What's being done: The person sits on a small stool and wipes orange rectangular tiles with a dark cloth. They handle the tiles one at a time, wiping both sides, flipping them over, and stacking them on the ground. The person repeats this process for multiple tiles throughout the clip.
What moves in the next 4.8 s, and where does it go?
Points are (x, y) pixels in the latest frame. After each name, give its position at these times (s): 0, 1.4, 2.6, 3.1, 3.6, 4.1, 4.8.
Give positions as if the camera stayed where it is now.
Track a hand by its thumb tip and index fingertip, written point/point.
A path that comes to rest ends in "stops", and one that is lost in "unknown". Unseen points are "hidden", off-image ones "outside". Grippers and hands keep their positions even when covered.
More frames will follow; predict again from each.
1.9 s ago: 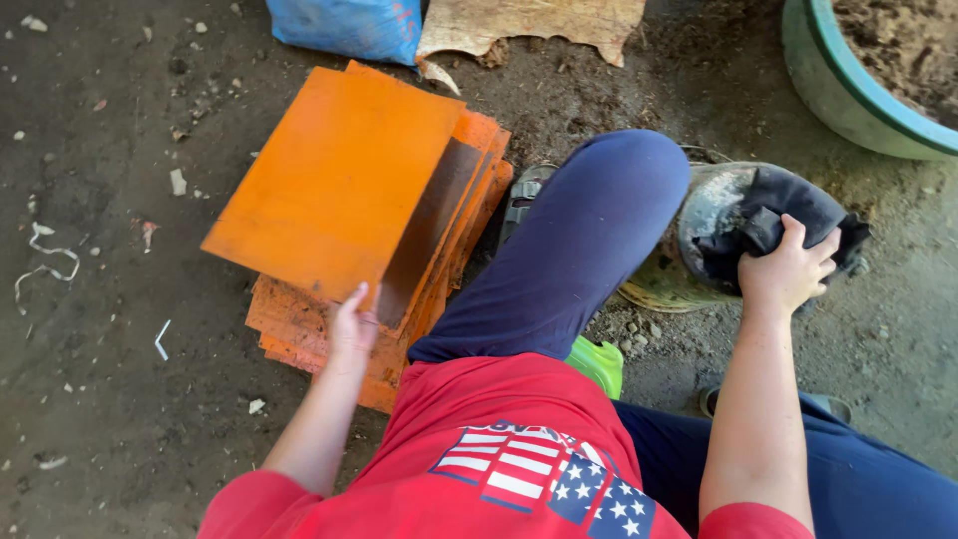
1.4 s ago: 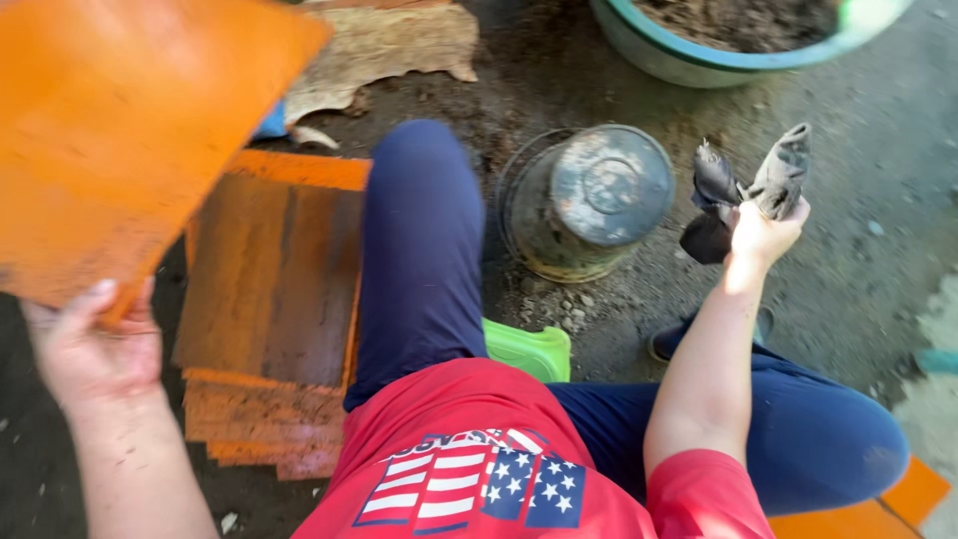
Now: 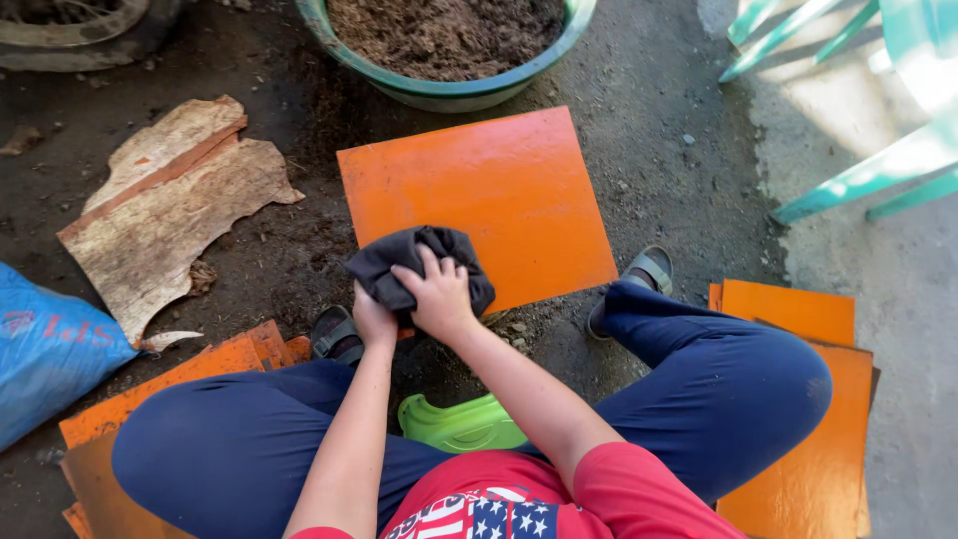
orange rectangular tile: (476, 213) (461, 211) (470, 239) (485, 228) (495, 223) (491, 225) (496, 233)
dark wiping cloth: (419, 266) (603, 234) (588, 135) (436, 219) (414, 267) (400, 238) (443, 102)
left hand: (362, 272)/(370, 265) (367, 275)/(365, 270) (357, 284)/(351, 283) (347, 259)/(343, 259) (355, 315)/(368, 302) (405, 306)/(391, 295) (405, 302)/(391, 293)
right hand: (417, 298)/(398, 264) (594, 272)/(602, 233) (587, 125)/(596, 117) (458, 243)/(432, 227) (435, 295)/(396, 275) (409, 267)/(377, 260) (438, 128)/(434, 116)

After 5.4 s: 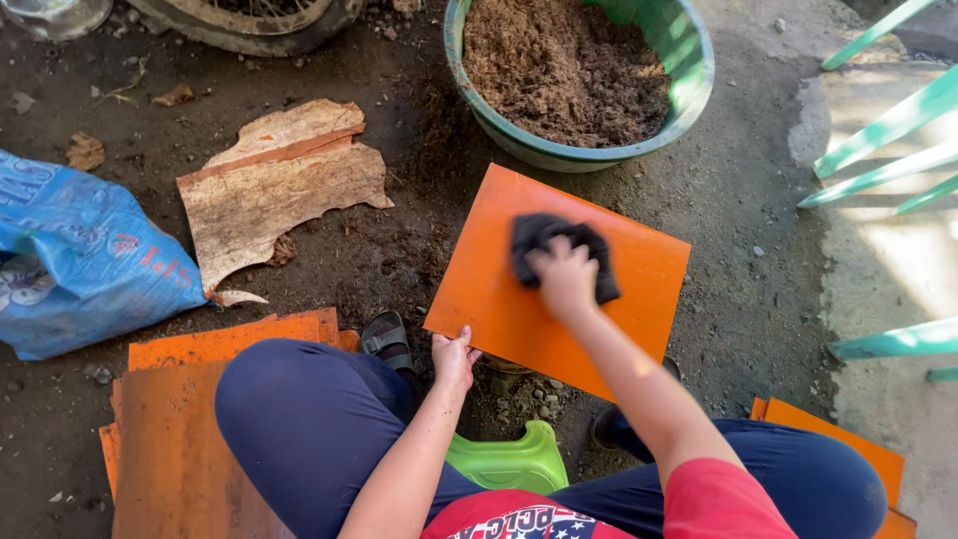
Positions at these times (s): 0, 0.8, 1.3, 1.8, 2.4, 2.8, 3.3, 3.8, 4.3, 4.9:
orange rectangular tile: (557, 281) (569, 303) (564, 282) (565, 285) (556, 285) (561, 281) (527, 252) (536, 251) stops
dark wiping cloth: (561, 255) (523, 190) (574, 195) (489, 289) (681, 277) (676, 274) (594, 273) (561, 338) (549, 339) (520, 344)
left hand: (466, 326)/(456, 317) (476, 341)/(463, 332) (476, 335)/(466, 327) (473, 330)/(460, 320) (477, 310)/(441, 262) (461, 257)/(459, 262) (431, 305)/(459, 296) (448, 307)/(453, 303) (416, 299)/(448, 286) (431, 313)/(474, 305)
right hand: (550, 275)/(533, 261) (499, 204)/(488, 183) (555, 197)/(547, 179) (473, 315)/(452, 297) (673, 278)/(680, 260) (679, 268)/(702, 253) (584, 291)/(565, 263) (564, 369)/(534, 359) (534, 363)/(508, 346) (515, 378)/(491, 364)

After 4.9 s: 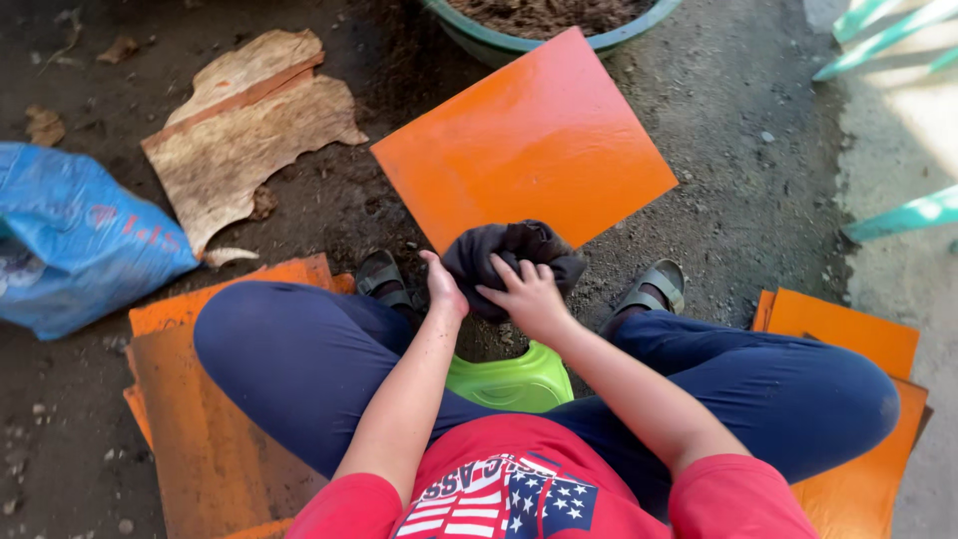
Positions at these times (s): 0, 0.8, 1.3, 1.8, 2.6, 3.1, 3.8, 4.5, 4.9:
orange rectangular tile: (524, 159) (516, 171) (513, 179) (509, 189) (522, 177) (522, 177) (530, 177) (536, 184) (538, 179)
dark wiping cloth: (512, 264) (526, 214) (680, 128) (597, 142) (447, 171) (406, 24) (507, 160) (621, 126) (439, 135)
left hand: (419, 244)/(463, 231) (444, 248)/(420, 242) (444, 225)/(406, 199) (476, 242)/(457, 219) (388, 178)/(431, 172) (220, 115)/(145, 110) (438, 267)/(434, 246) (437, 274)/(433, 255) (430, 274)/(425, 253)
right hand: (511, 298)/(485, 286) (517, 240)/(497, 226) (664, 147)/(674, 123) (581, 157)/(566, 137) (470, 212)/(460, 171) (414, 50)/(402, 8) (494, 183)/(490, 161) (594, 124)/(602, 109) (420, 166)/(405, 146)

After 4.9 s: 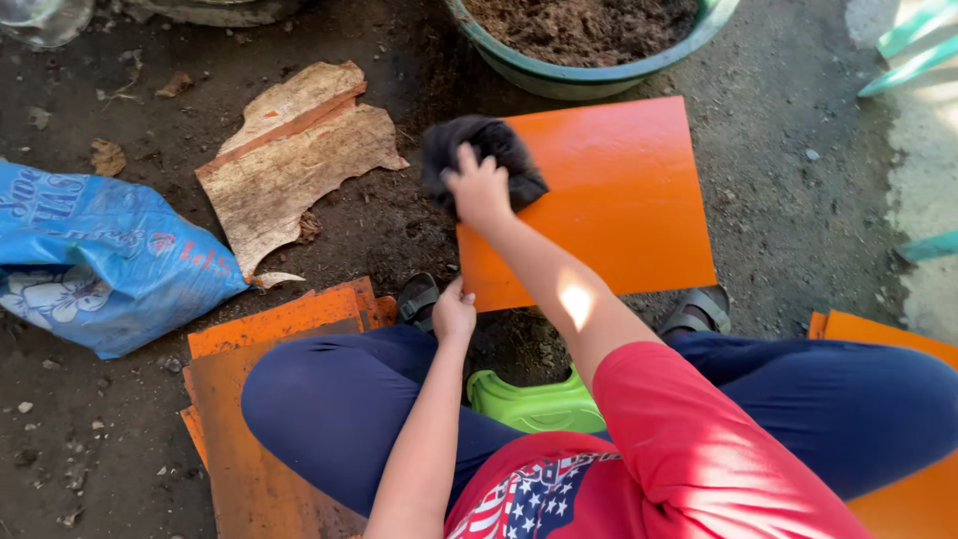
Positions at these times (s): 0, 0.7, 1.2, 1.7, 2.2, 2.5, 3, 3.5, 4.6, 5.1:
orange rectangular tile: (581, 204) (581, 204) (575, 210) (661, 181) (665, 186) (733, 184) (734, 192) (750, 188) (707, 155) (642, 157)
dark wiping cloth: (481, 162) (754, 233) (695, 268) (773, 218) (769, 130) (611, 127) (878, 105) (684, 182) (647, 137) (631, 99)
left hand: (469, 296)/(463, 275) (478, 312)/(466, 255) (447, 288)/(466, 259) (450, 234)/(501, 199) (481, 148)/(487, 118) (503, 152)/(504, 139) (502, 141)/(517, 141) (495, 144)/(496, 147) (479, 133)/(470, 114) (449, 89)/(451, 92)
right hand: (462, 192)/(447, 173) (766, 223)/(774, 202) (688, 227)/(683, 226) (821, 172)/(816, 174) (740, 141)/(804, 106) (583, 161)/(554, 120) (911, 96)/(957, 56) (660, 197)/(711, 163) (643, 149)/(689, 119) (591, 139)/(609, 72)

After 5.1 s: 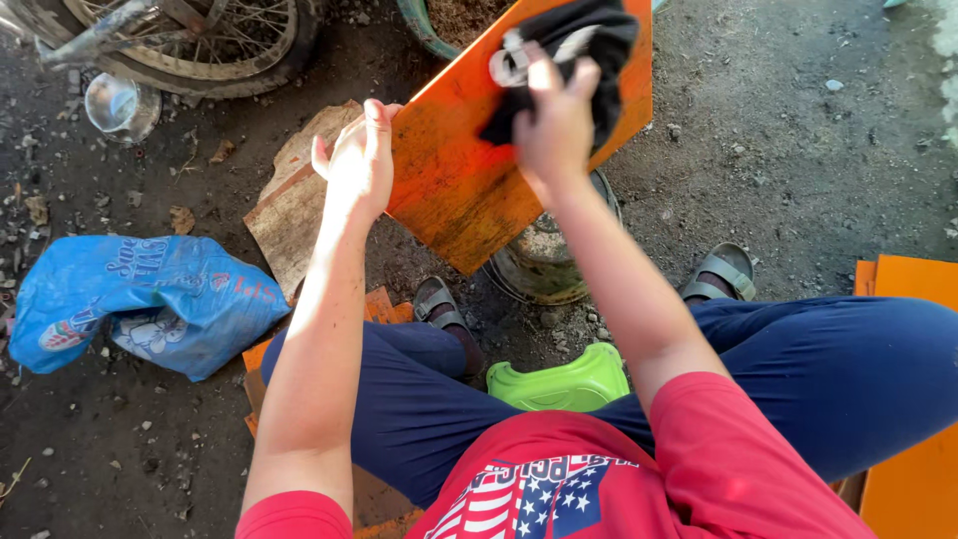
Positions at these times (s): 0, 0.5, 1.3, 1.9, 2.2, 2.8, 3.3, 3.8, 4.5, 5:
orange rectangular tile: (509, 127) (518, 118) (516, 131) (514, 140) (489, 157) (503, 184) (512, 190) (504, 197) (513, 190) (530, 207)
dark wiping cloth: (561, 75) (466, 178) (435, 180) (657, 183) (669, 181) (678, 180) (510, 213) (613, 184) (553, 226) (529, 239)
left hand: (373, 106)/(396, 108) (363, 88)/(390, 97) (334, 95)/(378, 97) (440, 92)/(416, 107) (320, 141)/(346, 154) (465, 241)/(460, 229) (477, 264)/(464, 246) (466, 275)/(454, 257) (474, 262)/(459, 251) (451, 233)/(440, 217)
right hand: (536, 121)/(531, 55) (461, 226)/(421, 212) (414, 230)/(385, 199) (665, 178)/(684, 129) (680, 176)/(705, 138) (705, 170)/(710, 132) (513, 232)/(488, 207) (628, 225)/(612, 195) (555, 252)/(535, 240) (534, 262)/(518, 257)

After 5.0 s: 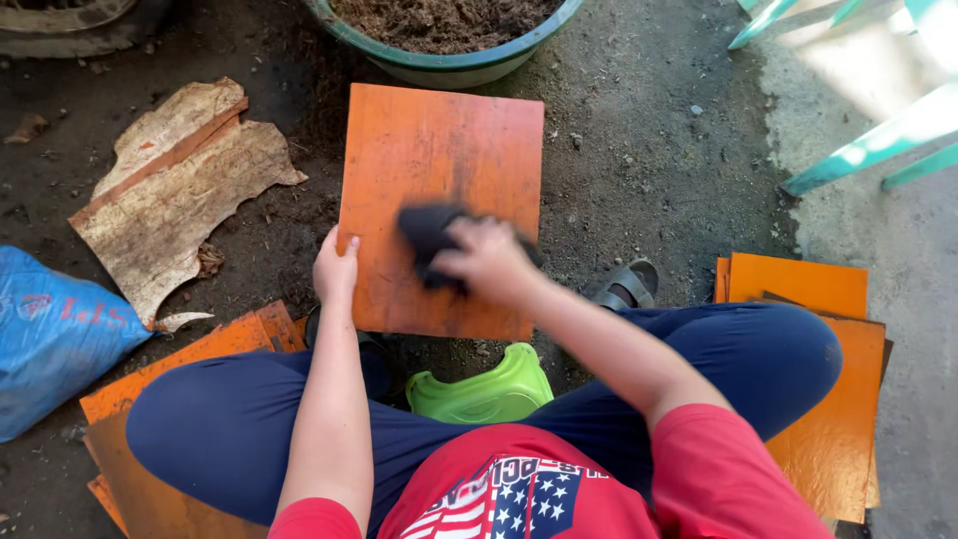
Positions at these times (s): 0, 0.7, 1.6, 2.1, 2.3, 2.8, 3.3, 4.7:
orange rectangular tile: (442, 210) (462, 177) (451, 186) (449, 192) (452, 194) (456, 193) (461, 194) (474, 207)
dark wiping cloth: (449, 244) (418, 210) (433, 198) (532, 156) (561, 160) (421, 239) (528, 141) (475, 245)
left hand: (358, 236)/(344, 219) (426, 305)/(426, 296) (354, 259)/(355, 253) (366, 267)/(354, 260) (368, 264)/(353, 258) (371, 266)/(359, 258) (379, 271)/(367, 265) (381, 268)/(363, 263)
right hand: (455, 268)/(439, 263) (412, 248)/(389, 227) (437, 220)/(417, 202) (528, 163)/(518, 137) (555, 159)/(553, 131) (424, 281)/(400, 268) (528, 143)/(529, 125) (477, 275)/(457, 251)

